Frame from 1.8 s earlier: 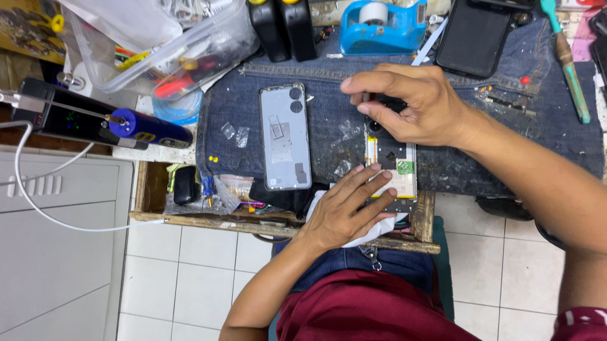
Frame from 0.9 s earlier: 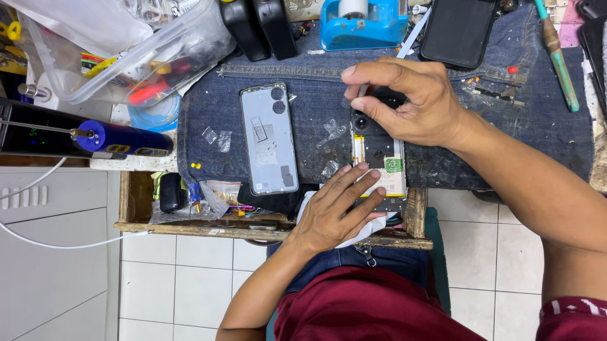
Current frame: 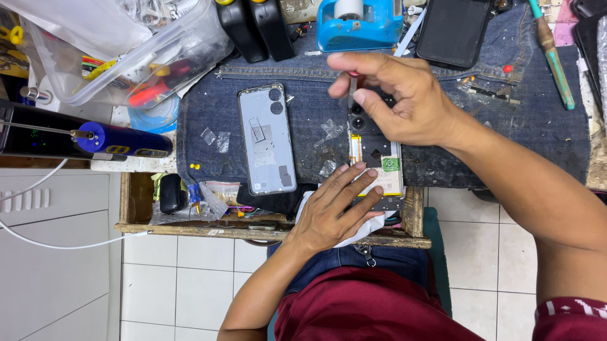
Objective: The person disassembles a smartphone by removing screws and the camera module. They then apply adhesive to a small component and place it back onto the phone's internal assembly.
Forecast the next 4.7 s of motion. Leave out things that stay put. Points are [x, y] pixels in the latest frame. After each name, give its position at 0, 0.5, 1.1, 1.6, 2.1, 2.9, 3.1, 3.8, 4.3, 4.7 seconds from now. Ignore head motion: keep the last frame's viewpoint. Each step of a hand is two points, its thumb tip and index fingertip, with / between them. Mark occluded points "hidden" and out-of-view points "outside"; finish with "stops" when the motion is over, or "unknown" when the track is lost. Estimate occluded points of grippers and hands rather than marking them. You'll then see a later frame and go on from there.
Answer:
red-capped precision screwdriver: [353, 87] [378, 69] [378, 75] [374, 76] [382, 67] [392, 65] [388, 67] [394, 63] [425, 43] [431, 53]
left hand: [380, 216]/[382, 187] [380, 217]/[381, 188] [381, 216]/[382, 189] [381, 216]/[382, 187] [344, 106]/[342, 101] [343, 117]/[347, 104] [341, 116]/[344, 103] [296, 117]/[295, 115] [360, 102]/[370, 90] [368, 99]/[377, 77]
right hand: [356, 94]/[337, 62] [377, 79]/[365, 34] [370, 82]/[362, 53] [371, 90]/[361, 53] [374, 84]/[373, 51] [377, 77]/[380, 49] [378, 76]/[378, 48] [395, 67]/[389, 25] [423, 48]/[429, 14] [427, 55]/[416, 15]

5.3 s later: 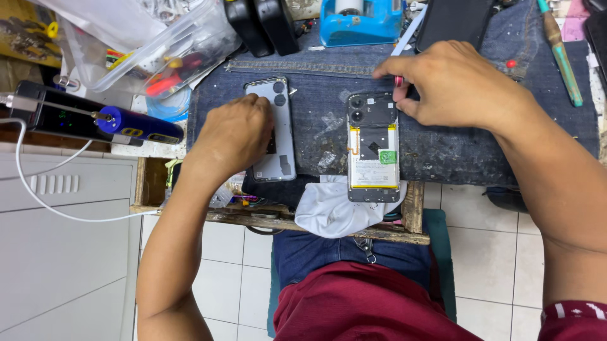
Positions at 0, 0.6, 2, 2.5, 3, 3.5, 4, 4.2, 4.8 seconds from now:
red-capped precision screwdriver: [398, 85] [393, 84] [421, 56] [428, 48] [425, 53] [429, 50] [427, 46] [429, 47] [379, 70]
left hand: [264, 119]/[257, 117] [311, 105]/[311, 101] [383, 98]/[377, 94] [373, 105]/[372, 102] [376, 100]/[378, 94] [385, 102]/[381, 98] [383, 101]/[382, 96] [384, 102]/[382, 94] [313, 88]/[319, 80]
right hand: [403, 93]/[381, 75] [401, 95]/[373, 59] [418, 69]/[406, 18] [421, 68]/[411, 10] [417, 73]/[408, 16] [416, 68]/[412, 15] [416, 68]/[410, 11] [419, 70]/[410, 12] [374, 92]/[365, 45]

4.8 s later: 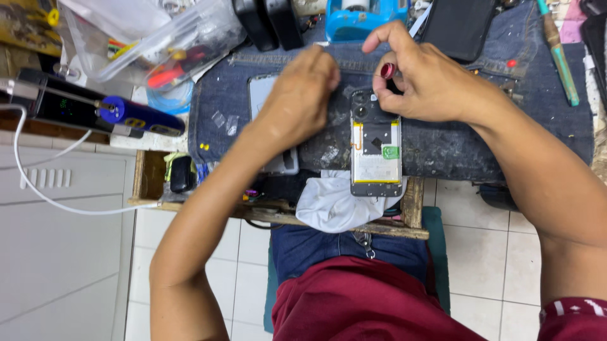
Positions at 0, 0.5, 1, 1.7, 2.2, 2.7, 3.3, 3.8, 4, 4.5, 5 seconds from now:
red-capped precision screwdriver: [387, 73] [280, 91] [393, 41] [427, 40] [415, 57] [418, 59] hidden hidden hidden hidden hidden
left hand: [322, 89]/[329, 81] [268, 108]/[267, 104] [277, 109]/[271, 109] [379, 187]/[394, 160] [380, 186]/[392, 162] [377, 189]/[393, 162] [394, 202]/[393, 173] [393, 203]/[391, 176] stops
right hand: [381, 94]/[374, 48] [277, 106]/[262, 76] [388, 59]/[370, 41] [416, 47]/[406, 35] [409, 48]/[413, 46] [399, 63]/[416, 47] [412, 82]/[409, 73] [406, 77]/[410, 62] [427, 75]/[417, 59] [400, 94]/[385, 74] [400, 92]/[386, 73]

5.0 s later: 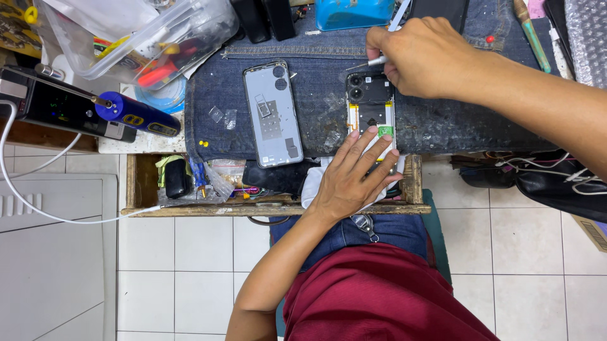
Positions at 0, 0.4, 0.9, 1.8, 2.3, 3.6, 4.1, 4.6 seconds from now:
slim silver pry tool: [374, 63] [368, 58] [325, 55] [396, 90] [390, 89] [386, 98] [387, 122] [401, 95]
left hand: [400, 179]/[396, 152] [399, 179]/[398, 152] [399, 178]/[395, 151] [400, 179]/[393, 157] [394, 176]/[377, 153] [399, 177]/[378, 140] [399, 175]/[375, 145] [399, 172]/[391, 133]
right hand: [393, 68]/[378, 50] [392, 72]/[371, 46] [346, 73]/[328, 48] [374, 118]/[382, 95] [369, 123]/[378, 98] [385, 105]/[378, 92] [384, 129]/[385, 117] [390, 116]/[389, 105]

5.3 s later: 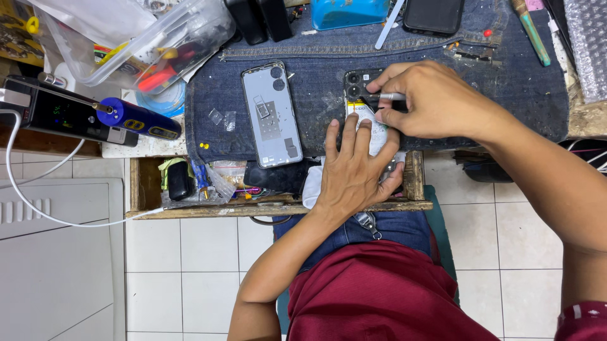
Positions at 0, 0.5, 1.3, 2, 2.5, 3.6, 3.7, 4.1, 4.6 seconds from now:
slim silver pry tool: [390, 96] [379, 103] [389, 98] [382, 102] [380, 103] [394, 73] [399, 65] [419, 76] [410, 82]
black camera and motherboard cover with film flap: [366, 86] [366, 86] [366, 86] [366, 86] [366, 86] [370, 86] [369, 84] [378, 83] [374, 83]
left hand: [400, 164]/[393, 129] [399, 167]/[381, 131] [398, 167]/[380, 132] [403, 169]/[379, 134] [403, 168]/[378, 136] [407, 180]/[377, 140] [380, 126]/[361, 96] [377, 90]/[380, 65] [373, 110]/[379, 103]
right hand: [383, 118]/[387, 107] [374, 122]/[378, 104] [382, 115]/[380, 105] [376, 121]/[380, 107] [379, 118]/[381, 109] [384, 95]/[386, 92] [386, 91]/[387, 85] [397, 110]/[398, 89] [389, 102]/[388, 100]

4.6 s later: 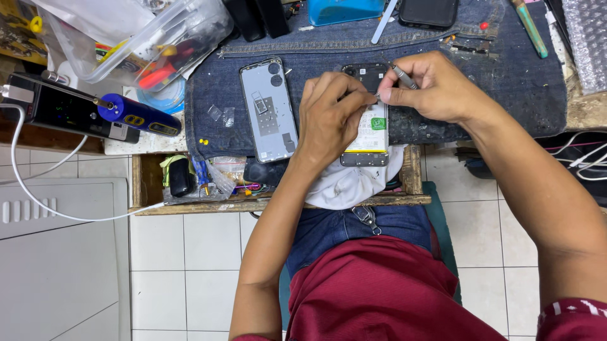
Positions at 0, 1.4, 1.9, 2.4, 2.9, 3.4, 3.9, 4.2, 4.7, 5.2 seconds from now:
slim silver pry tool: [403, 77] hidden [391, 75] [381, 93] [372, 104] [377, 97] [389, 90] [380, 108] [391, 113] [438, 79]
black camera and motherboard cover with film flap: [367, 79] [356, 81] [365, 83] [357, 82] [354, 84] [356, 85] [362, 81] [359, 79] [360, 77] [364, 78]
left hand: [366, 106]/[371, 98] [358, 113]/[361, 107] [352, 88]/[358, 79] [366, 135]/[345, 110] [367, 136]/[345, 110] [368, 137]/[346, 111] [368, 138]/[347, 111] [368, 137]/[345, 107] stops

